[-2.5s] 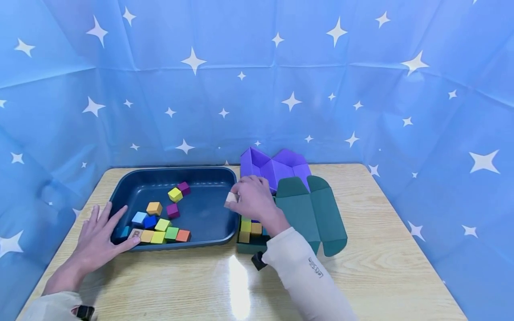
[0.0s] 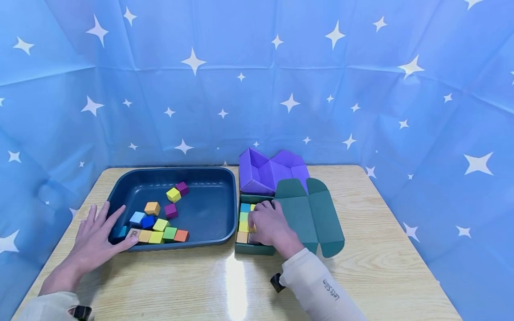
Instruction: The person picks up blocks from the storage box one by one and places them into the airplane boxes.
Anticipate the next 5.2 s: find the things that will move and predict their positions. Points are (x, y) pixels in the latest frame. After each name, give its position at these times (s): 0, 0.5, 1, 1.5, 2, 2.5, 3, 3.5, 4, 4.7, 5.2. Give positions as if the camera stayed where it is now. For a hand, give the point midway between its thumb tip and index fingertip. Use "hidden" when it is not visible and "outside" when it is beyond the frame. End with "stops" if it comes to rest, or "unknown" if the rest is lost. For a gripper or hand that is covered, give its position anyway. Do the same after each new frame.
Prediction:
red-orange cube: (181, 235) (181, 235) (181, 235) (181, 235) (180, 235) (181, 235) (184, 230) (197, 221) (234, 212) (263, 229) (264, 235)
right hand: (256, 234) (236, 215) (204, 214) (189, 230) (188, 239) (189, 241) (194, 235) (208, 223) (241, 217) (272, 231) (274, 237)

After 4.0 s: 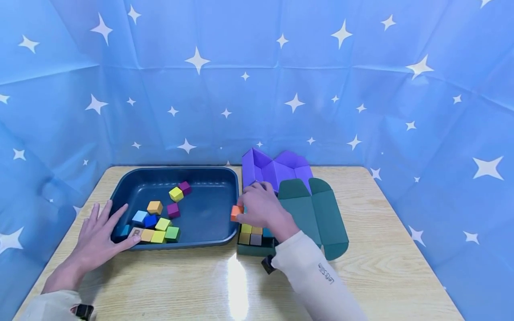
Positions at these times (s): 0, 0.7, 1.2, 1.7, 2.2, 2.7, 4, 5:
red-orange cube: (236, 213) (266, 231) (267, 237) (265, 239) (266, 242) (266, 242) hidden hidden
right hand: (244, 218) (274, 233) (277, 239) (277, 243) (279, 240) (278, 240) (248, 246) (261, 250)

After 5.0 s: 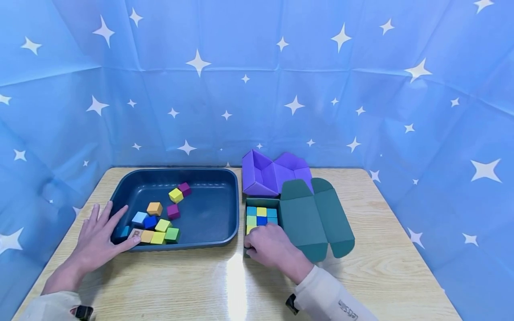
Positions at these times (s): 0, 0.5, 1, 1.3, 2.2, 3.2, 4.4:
dark green cardboard box: (293, 224) (309, 225) (331, 224) (345, 224) (376, 220) (368, 193) (361, 178)
right hand: (260, 251) (277, 249) (301, 246) (313, 247) (356, 249) (354, 220) (347, 203)

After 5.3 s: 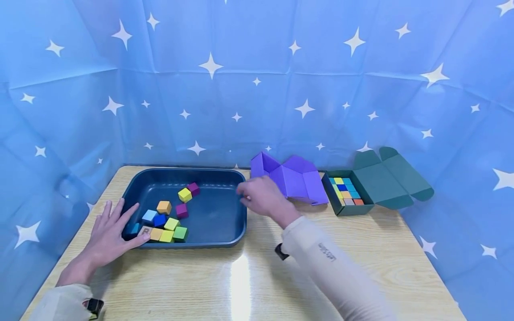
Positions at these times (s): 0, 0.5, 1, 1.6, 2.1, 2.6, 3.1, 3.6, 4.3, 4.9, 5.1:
dark magenta cube: (181, 210) (181, 210) (181, 210) (180, 210) (186, 205) (222, 183) (273, 166) (279, 178) (267, 183) (262, 192) (265, 195)
right hand: (248, 197) (207, 208) (191, 209) (184, 212) (192, 206) (227, 184) (278, 166) (285, 179) (272, 184) (271, 193) (273, 194)

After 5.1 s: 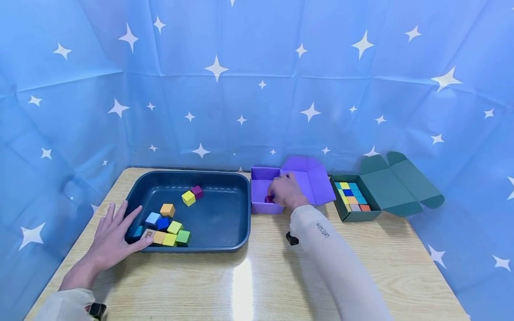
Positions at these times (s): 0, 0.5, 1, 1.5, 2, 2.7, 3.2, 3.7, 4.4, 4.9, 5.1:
purple cardboard box: (290, 185) (294, 187) (294, 188) (296, 188) (301, 192) stops
dark magenta cube: (269, 199) (275, 202) (279, 206) (282, 206) (285, 209) (286, 211) stops
right hand: (278, 198) (284, 202) (291, 201) (293, 202) (295, 205) (296, 206) (260, 196) (203, 215) (189, 242) stops

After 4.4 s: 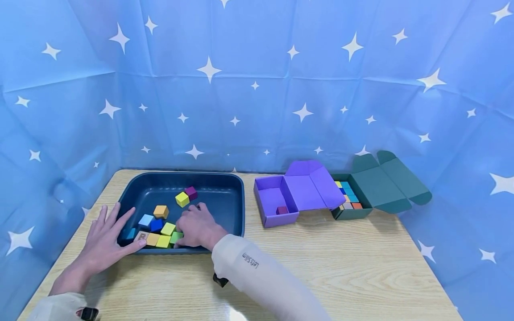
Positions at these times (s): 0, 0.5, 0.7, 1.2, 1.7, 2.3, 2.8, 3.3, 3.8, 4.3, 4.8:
green cube: (176, 238) (175, 239) (176, 238) (181, 228) (205, 213) (254, 187) (274, 193) (275, 206) (274, 208) (277, 212) (278, 213)
right hand: (183, 243) (183, 242) (187, 242) (191, 232) (212, 215) (260, 189) (280, 197) (281, 207) (281, 210) (286, 209) (289, 209)

